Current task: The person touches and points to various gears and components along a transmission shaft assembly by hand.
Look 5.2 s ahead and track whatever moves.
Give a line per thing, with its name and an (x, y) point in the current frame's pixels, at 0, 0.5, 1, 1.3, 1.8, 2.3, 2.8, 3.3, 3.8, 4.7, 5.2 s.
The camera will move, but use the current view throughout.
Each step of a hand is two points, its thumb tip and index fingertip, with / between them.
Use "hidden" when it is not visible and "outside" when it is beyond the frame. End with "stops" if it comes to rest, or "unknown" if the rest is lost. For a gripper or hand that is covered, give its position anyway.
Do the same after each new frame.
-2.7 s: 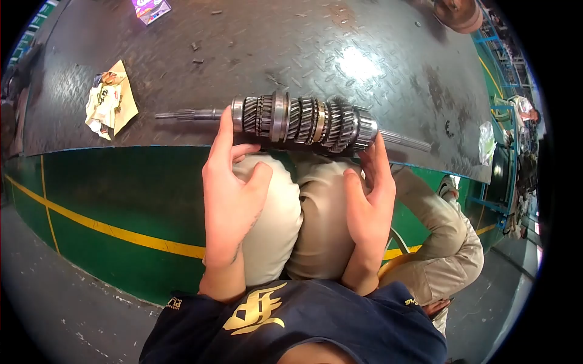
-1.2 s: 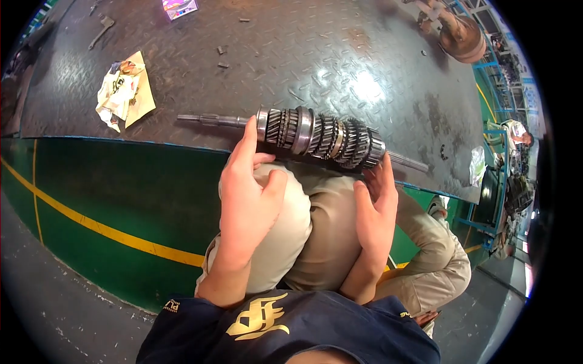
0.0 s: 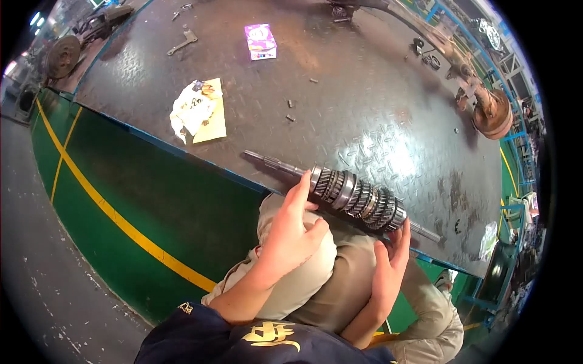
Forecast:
right hand: (378, 245)/(406, 219) (378, 244)/(406, 218) (378, 244)/(405, 220) (379, 243)/(406, 218) (378, 244)/(406, 218) (379, 244)/(410, 222) (382, 243)/(407, 223) (381, 243)/(404, 224) (402, 247)/(402, 245) (343, 259)/(338, 263) (343, 261)/(337, 265)

